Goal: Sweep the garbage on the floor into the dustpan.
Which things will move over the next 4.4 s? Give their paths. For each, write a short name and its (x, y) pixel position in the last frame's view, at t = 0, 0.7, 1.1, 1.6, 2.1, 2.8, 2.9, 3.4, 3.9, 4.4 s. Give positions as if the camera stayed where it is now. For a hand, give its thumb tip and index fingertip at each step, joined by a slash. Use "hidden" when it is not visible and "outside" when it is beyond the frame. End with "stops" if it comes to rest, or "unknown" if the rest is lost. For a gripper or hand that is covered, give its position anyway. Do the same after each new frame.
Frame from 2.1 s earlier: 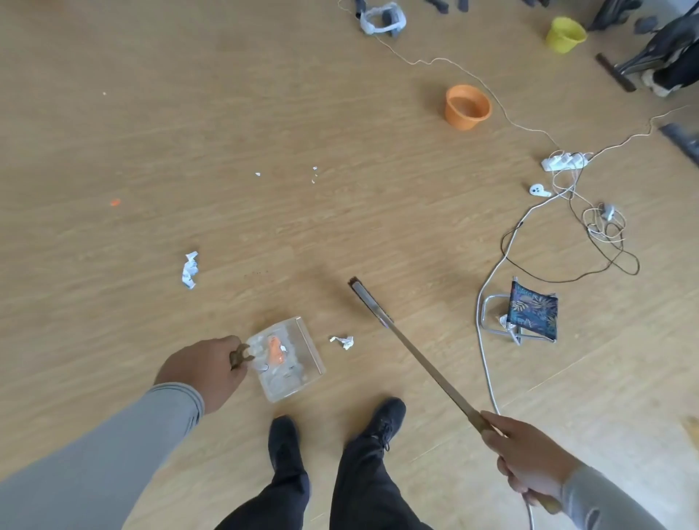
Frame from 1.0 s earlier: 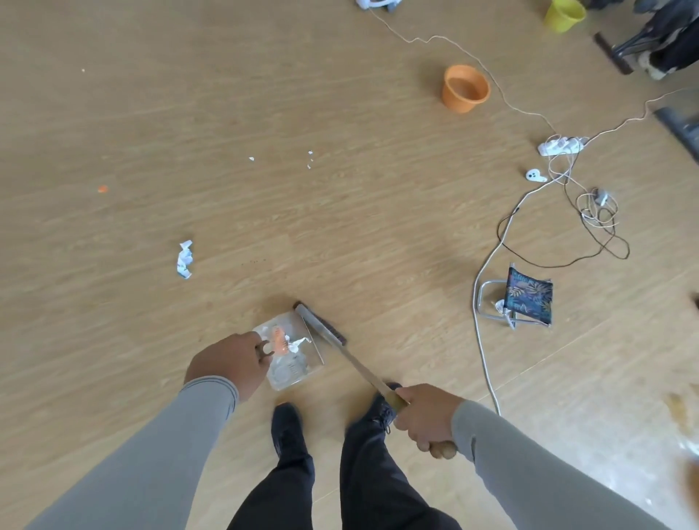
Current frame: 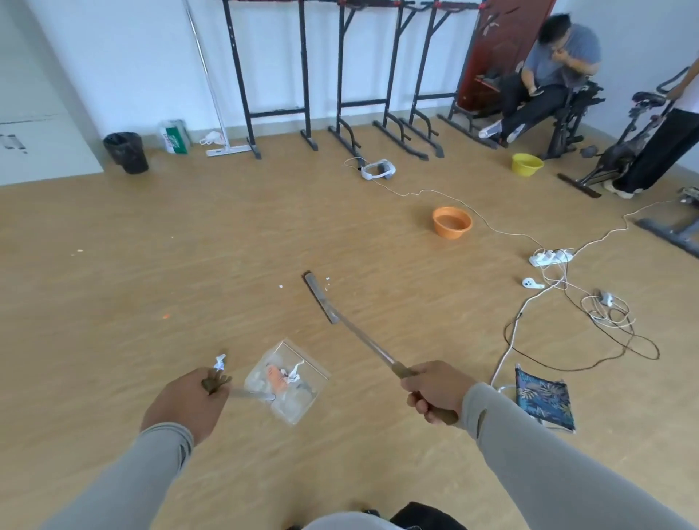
long-handled broom: (362, 335) (331, 360) (264, 374) (208, 362) (200, 313) (175, 326) (169, 331) (165, 347) (186, 328) (172, 352)
clear long-handled dustpan: (286, 381) (236, 413) (123, 452) (60, 441) (88, 386) (102, 380) (99, 383) (96, 394) (99, 394) (106, 390)
small crumpled white paper: (294, 374) (243, 409) (151, 442) (94, 432) (108, 387) (114, 381) (112, 384) hidden hidden hidden
long twisted white paper: (220, 363) (220, 363) (220, 363) (220, 363) (220, 363) (211, 380) (198, 407) (185, 440) (195, 445) (195, 446)
large pale orange scrap: (275, 378) (222, 412) (107, 452) (42, 443) (75, 388) (90, 382) (87, 386) (79, 397) (84, 398) (95, 392)
left hand: (226, 381)/(223, 387) (161, 430)/(153, 442) (51, 469)/(43, 487) outside (43, 409)/(40, 420) (74, 398)/(70, 407) (73, 399)/(70, 408) (72, 407)/(70, 414) (72, 406)/(69, 416) (78, 406)/(76, 413)
right hand: (407, 387)/(401, 386) (378, 390)/(376, 393) (312, 396)/(315, 405) (253, 376)/(257, 381) (235, 321)/(239, 328) (209, 328)/(209, 333) (209, 318)/(209, 326) (209, 325)/(210, 337) (226, 307)/(225, 316) (214, 337)/(213, 339)

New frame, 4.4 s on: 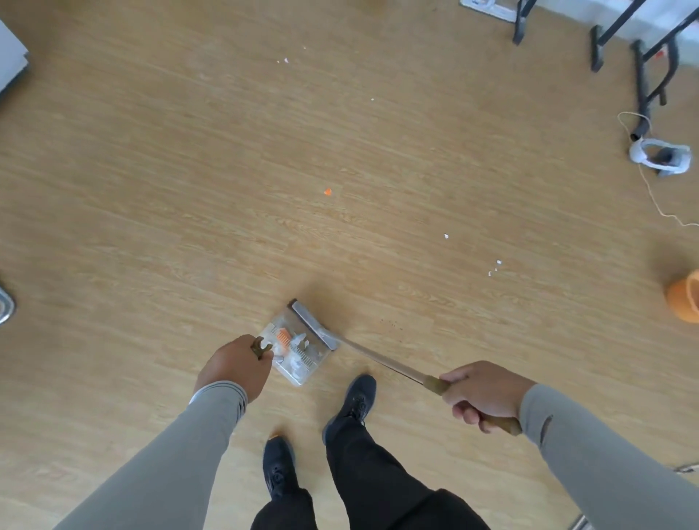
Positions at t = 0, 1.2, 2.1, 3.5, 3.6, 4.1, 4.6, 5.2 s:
long-handled broom: (382, 360) outside outside (698, 403) (664, 402) (669, 405) (640, 374) outside
clear long-handled dustpan: (295, 345) (577, 452) (650, 371) (602, 315) (602, 317) (598, 305) (599, 300) (643, 313)
long twisted white paper: (298, 342) (411, 344) (455, 334) (455, 331) (456, 332) (458, 332) (458, 330) (473, 326)
large pale orange scrap: (284, 340) (573, 436) (647, 357) (603, 306) (603, 307) (597, 292) (617, 296) (643, 301)
left hand: (265, 348)/(260, 353) (527, 415)/(519, 411) (623, 315)/(614, 312) (585, 291)/(577, 288) (589, 292)/(584, 289) (596, 293)/(585, 287) (600, 292)/(593, 288) (629, 289)/(620, 287)
right hand: (451, 401)/(437, 384) outside outside (681, 440)/(675, 440) (654, 442)/(639, 443) outside (684, 450)/(664, 434) outside

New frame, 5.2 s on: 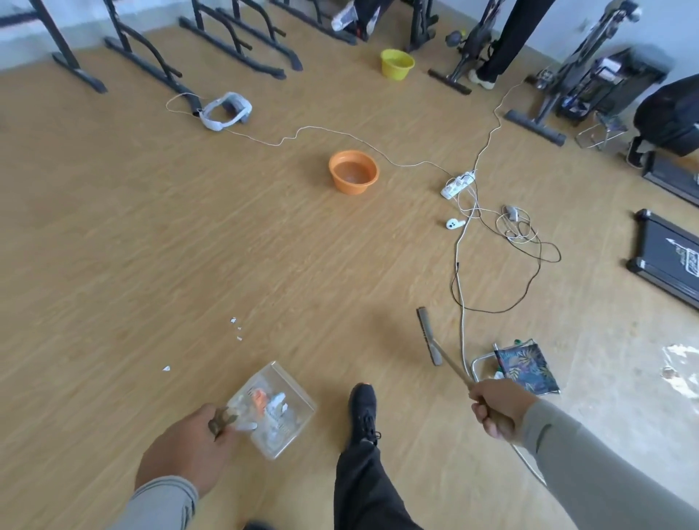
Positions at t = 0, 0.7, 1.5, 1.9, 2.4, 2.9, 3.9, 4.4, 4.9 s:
long-handled broom: (451, 363) (462, 294) (396, 279) (404, 268) (429, 243) (414, 238) (386, 235) (406, 243) (384, 259)
clear long-handled dustpan: (271, 410) (344, 286) (333, 271) (338, 268) (345, 261) (348, 248) (337, 236) (327, 259) (302, 273)
long twisted white paper: (276, 402) (348, 282) (336, 266) (341, 264) (343, 258) (348, 244) (335, 233) (321, 254) hidden
large pale orange scrap: (259, 400) (336, 281) (325, 263) (330, 262) (336, 254) (340, 243) (328, 231) (312, 251) (253, 289)
left hand: (233, 417)/(226, 426) (309, 287)/(303, 292) (311, 273)/(303, 276) (312, 270)/(306, 274) (314, 266)/(310, 271) (319, 247)/(313, 250) (319, 237)/(312, 240) (312, 251)/(306, 255) (297, 273)/(293, 278)
right hand: (473, 400)/(473, 397) (507, 335)/(501, 326) (464, 315)/(442, 311) (436, 308)/(423, 305) (482, 267)/(464, 262) (428, 272)/(429, 274) (424, 242)/(420, 232) (471, 264)/(448, 257) (468, 276)/(435, 272)

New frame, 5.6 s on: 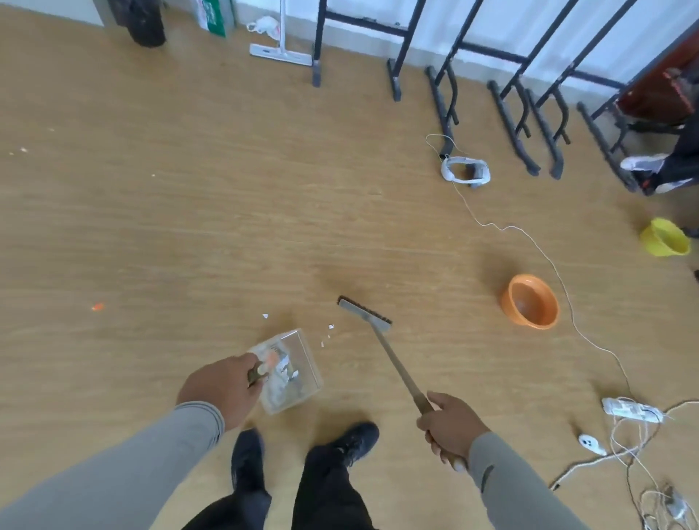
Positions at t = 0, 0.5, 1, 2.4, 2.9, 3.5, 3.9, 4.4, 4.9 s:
long-handled broom: (395, 362) (348, 372) (358, 372) (295, 364) (281, 366) (309, 343) (329, 307) (327, 306) (154, 307)
clear long-handled dustpan: (286, 372) (279, 354) (271, 357) (205, 362) (200, 361) (182, 378) (174, 371) (131, 368) outside
large pale orange scrap: (271, 358) (262, 343) (257, 345) (186, 358) (181, 359) (161, 374) (148, 371) (98, 377) outside
left hand: (263, 371)/(256, 372) (258, 343)/(252, 344) (256, 345)/(249, 343) (171, 354)/(166, 358) (170, 351)/(165, 356) (127, 370)/(121, 384) (90, 377)/(83, 385) outside outside
right hand: (428, 425)/(426, 392) (378, 441)/(368, 430) (381, 434)/(374, 417) (355, 401)/(340, 393) (323, 423)/(316, 408) (359, 386)/(352, 382) (385, 358)/(382, 367) (362, 324)/(362, 329) (184, 332)/(177, 326)

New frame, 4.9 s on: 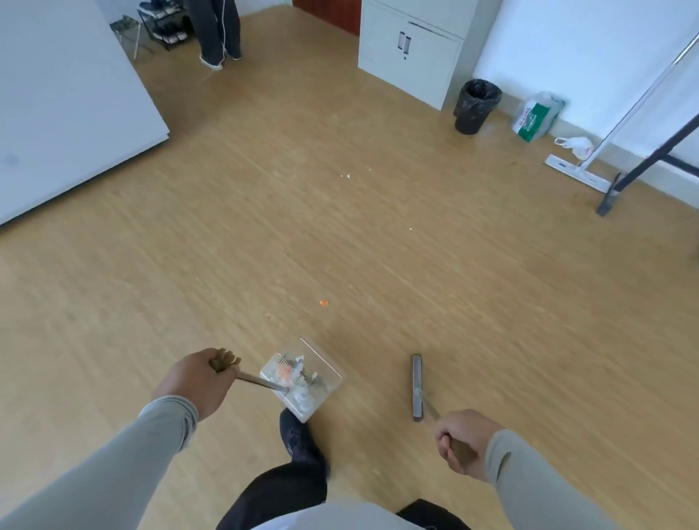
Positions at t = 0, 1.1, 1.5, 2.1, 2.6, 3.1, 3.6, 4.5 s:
long-handled broom: (430, 408) (345, 253) (330, 277) (312, 279) (335, 235) (446, 240) (521, 248) (453, 141)
clear long-handled dustpan: (301, 379) (274, 287) (264, 287) (255, 289) (264, 283) (328, 223) (418, 196) (382, 116)
small orange scrap: (323, 303) (323, 303) (275, 277) (253, 285) (265, 277) (333, 218) (424, 194) (385, 113)
large pale orange scrap: (285, 373) (261, 285) (250, 284) (241, 287) (247, 280) (316, 214) (409, 188) (373, 109)
left hand: (236, 363)/(231, 365) (245, 291)/(244, 295) (241, 286)/(241, 292) (237, 286)/(237, 293) (235, 278)/(236, 283) (292, 209)/(288, 214) (377, 171)/(370, 170) (363, 103)/(360, 107)
right hand: (444, 451)/(441, 441) (374, 273)/(369, 264) (380, 284)/(376, 281) (356, 289)/(350, 285) (374, 267)/(372, 271) (461, 286)/(452, 290) (524, 279)/(514, 275) (464, 162)/(458, 165)

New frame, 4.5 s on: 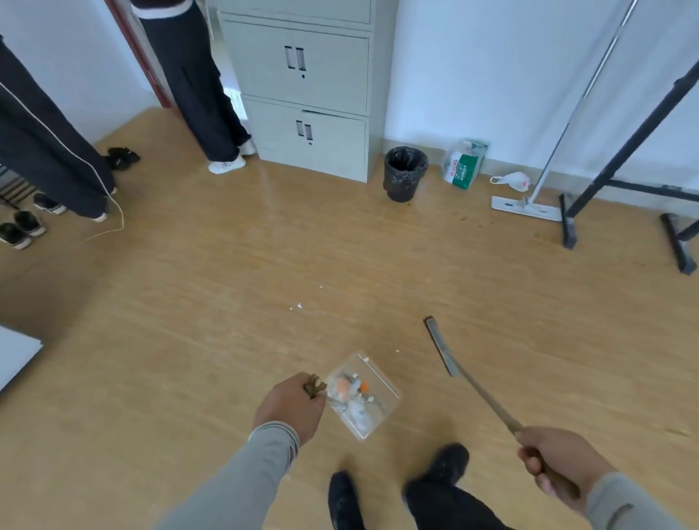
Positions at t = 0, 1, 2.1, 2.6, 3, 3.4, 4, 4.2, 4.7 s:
long-handled broom: (481, 391) (432, 346) (435, 333) (442, 346) (456, 292) (433, 271) (354, 256) (342, 241) (319, 227)
clear long-handled dustpan: (362, 396) (369, 342) (364, 346) (366, 348) (365, 330) (356, 299) (281, 282) (268, 277) (257, 274)
small orange scrap: (364, 388) (371, 340) (365, 343) (368, 344) (367, 327) (355, 299) (287, 278) (273, 274) (263, 273)
large pale orange scrap: (342, 387) (356, 339) (348, 343) (352, 346) (351, 328) (344, 298) (269, 281) (257, 276) (248, 275)
left hand: (324, 388)/(319, 388) (346, 341)/(342, 345) (344, 344)/(340, 349) (341, 342)/(336, 350) (324, 323)/(318, 330) (306, 314)/(301, 318) (243, 283)/(242, 289) (235, 280)/(233, 288) (235, 278)/(231, 286)
right hand: (525, 447)/(521, 460) (468, 388)/(459, 387) (476, 362)/(471, 366) (507, 374)/(493, 363) (504, 321)/(494, 321) (477, 302)/(473, 307) (382, 276)/(383, 281) (367, 257)/(365, 261) (343, 236)/(343, 243)

